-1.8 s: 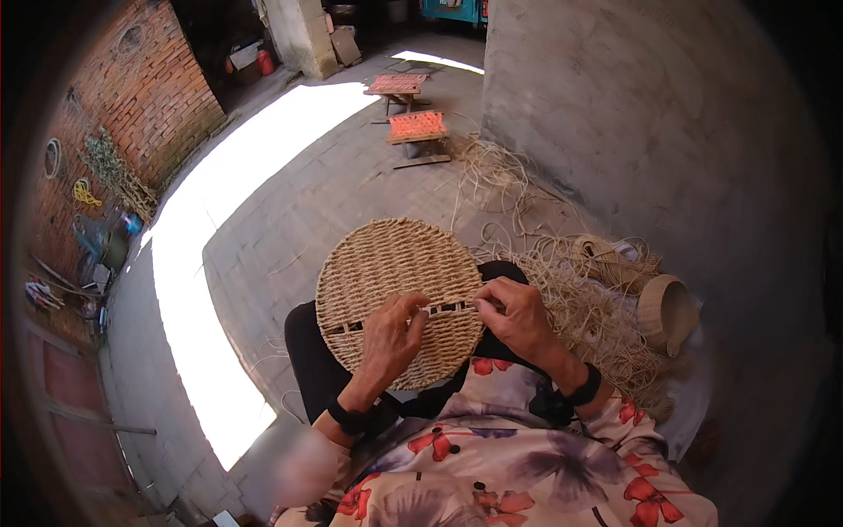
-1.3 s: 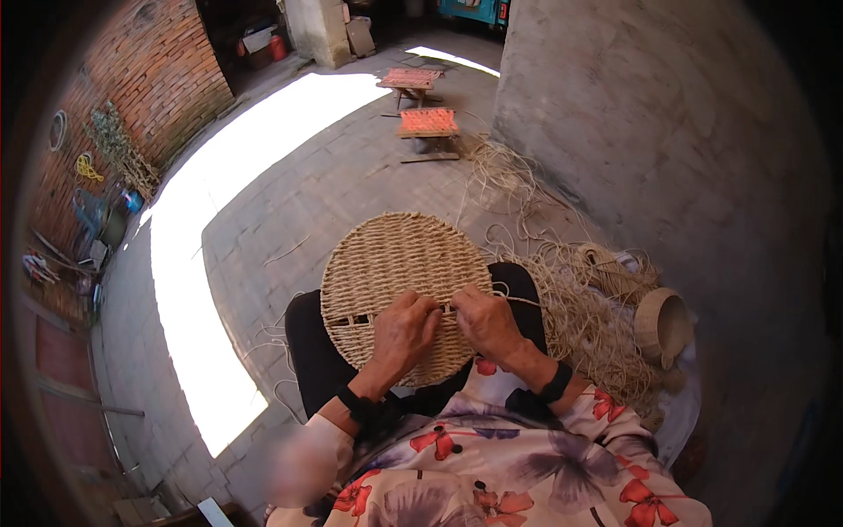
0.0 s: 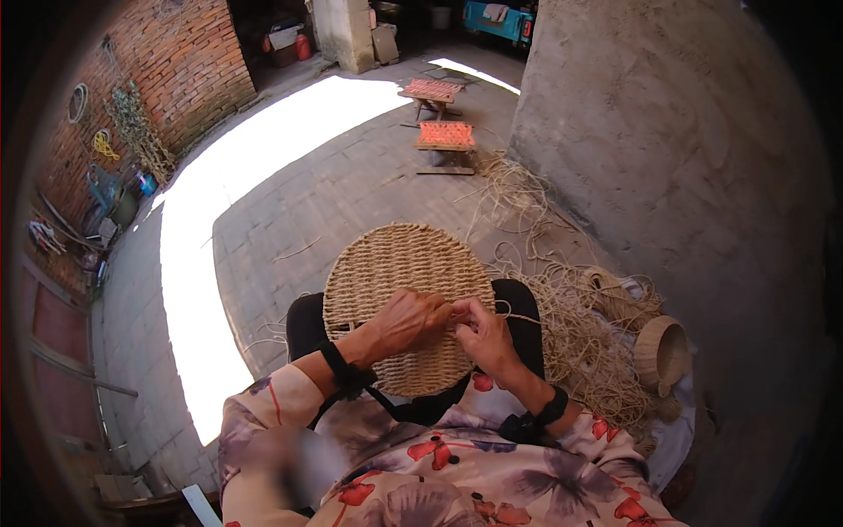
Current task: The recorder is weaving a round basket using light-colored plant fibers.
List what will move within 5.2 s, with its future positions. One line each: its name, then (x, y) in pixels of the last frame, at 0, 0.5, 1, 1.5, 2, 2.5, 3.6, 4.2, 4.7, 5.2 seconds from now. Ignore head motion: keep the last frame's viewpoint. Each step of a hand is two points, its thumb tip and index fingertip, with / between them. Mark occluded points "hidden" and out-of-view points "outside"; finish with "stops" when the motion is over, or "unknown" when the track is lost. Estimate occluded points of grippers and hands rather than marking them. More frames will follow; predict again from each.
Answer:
light fiber weaving strand: (504, 315) (494, 318) (472, 326) (505, 315) (505, 315) (505, 315) (434, 317) (447, 316) (502, 314) (501, 315)
left hand: (437, 327)/(435, 317) (420, 338)/(419, 328) (438, 329)/(436, 324) (437, 333)/(436, 327) (438, 333)/(436, 328) (440, 335)/(436, 329) (438, 346)/(441, 337) (427, 324)/(429, 329) (420, 316)/(424, 321) (420, 318)/(422, 317)
right hand: (457, 328)/(454, 315) (556, 526)/(520, 525) (471, 334)/(473, 320) (449, 327)/(457, 324) (453, 324)/(457, 333) (450, 330)/(454, 332) (409, 300)/(414, 294) (448, 291)/(453, 296) (443, 319)/(436, 316) (439, 328)/(434, 321)

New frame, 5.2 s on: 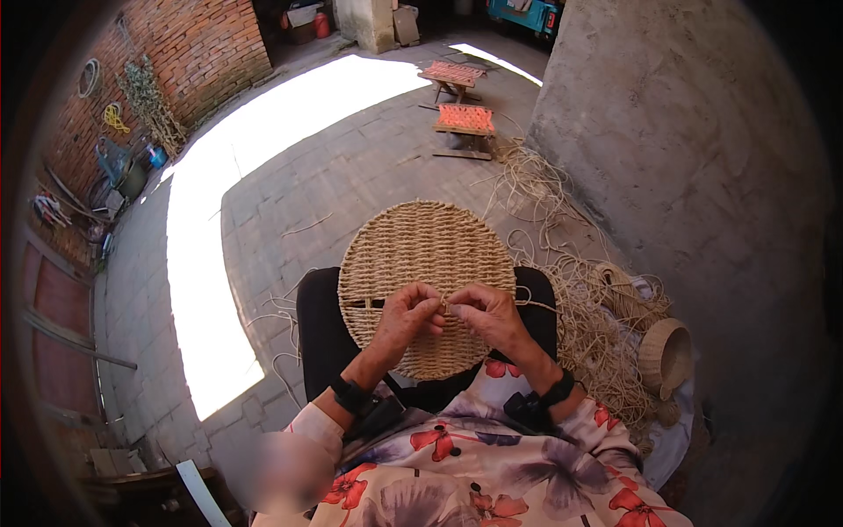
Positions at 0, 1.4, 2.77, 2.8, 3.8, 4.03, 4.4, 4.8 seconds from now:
left hand: (437, 299)/(438, 298) (443, 313)/(446, 303) (443, 319)/(441, 313) (443, 319)/(442, 314) (441, 314)/(440, 310) stops

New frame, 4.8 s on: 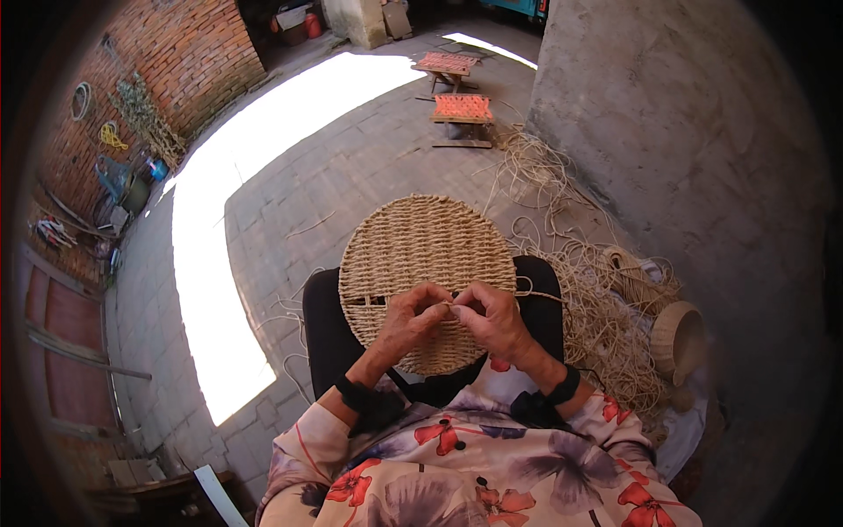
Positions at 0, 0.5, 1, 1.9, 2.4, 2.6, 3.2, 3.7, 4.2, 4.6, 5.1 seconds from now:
light fiber weaving strand: (522, 292) (523, 293) (524, 293) (527, 293) (491, 291) (485, 292) (490, 307) (507, 299) (514, 298) (517, 291) (509, 296)
left hand: (444, 305)/(447, 303) (445, 307)/(445, 306) (435, 309)/(437, 310) (455, 309)/(459, 297) (438, 296)/(435, 299) (438, 303)/(433, 305) (438, 305)/(432, 305) (422, 294)/(426, 290) (483, 306)/(484, 298) stops
right hand: (459, 312)/(462, 308) (459, 310)/(461, 306) (453, 313)/(456, 310) (469, 303)/(471, 299) (499, 286)/(503, 281) (492, 306)/(492, 300) (491, 318)/(496, 305) (533, 306)/(538, 307) (530, 304)/(531, 304) (534, 296)/(536, 292) (501, 308)/(508, 306)

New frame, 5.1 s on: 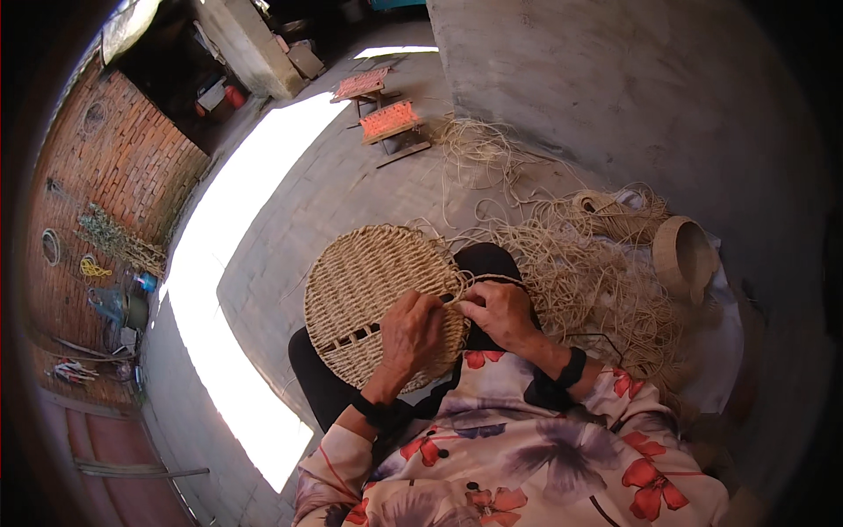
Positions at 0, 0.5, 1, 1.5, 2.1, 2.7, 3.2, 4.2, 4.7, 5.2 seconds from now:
light fiber weaving strand: (464, 292) (485, 282) (459, 295) (462, 295) (493, 278) (471, 291) (449, 292) (459, 292) (466, 295) (459, 288)
left hand: (439, 311)/(436, 308) (437, 310)/(436, 305) (457, 301)/(442, 297) (454, 299)/(450, 297) (451, 304)/(451, 299) (450, 308)/(447, 301) (454, 296)/(448, 294) (446, 301)/(444, 294) (455, 302)/(451, 302) (436, 308)/(432, 311)
right hand: (460, 307)/(468, 302) (528, 270)/(534, 274) (473, 296)/(478, 300) (479, 298)/(478, 280) (578, 241)/(581, 233) (482, 293)/(493, 288) (445, 292)/(455, 289) (466, 299)/(464, 293) (471, 301)/(476, 297) (455, 300)/(463, 301)

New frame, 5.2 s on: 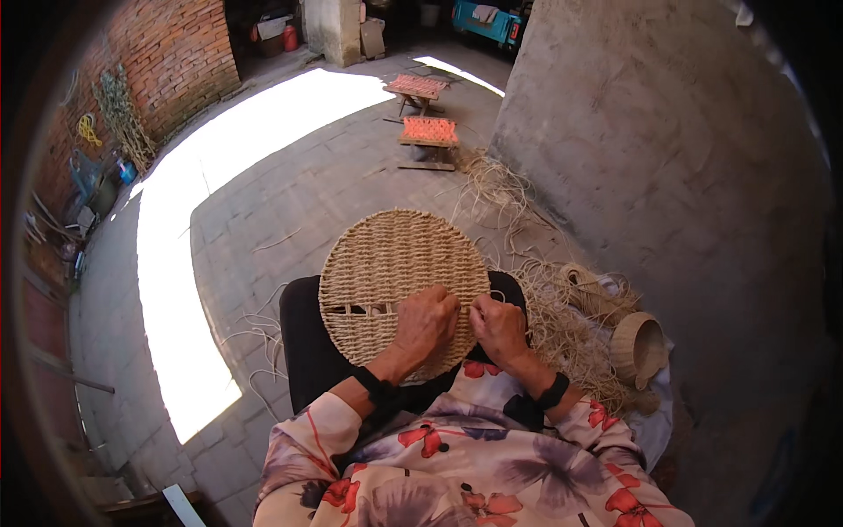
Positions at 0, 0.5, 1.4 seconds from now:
light fiber weaving strand: (481, 299) (486, 297) (508, 298)
left hand: (455, 309)/(449, 311) (454, 311)/(451, 309) (431, 302)/(427, 296)
right hand: (472, 308)/(478, 311) (470, 308)/(461, 306) (529, 270)/(532, 264)

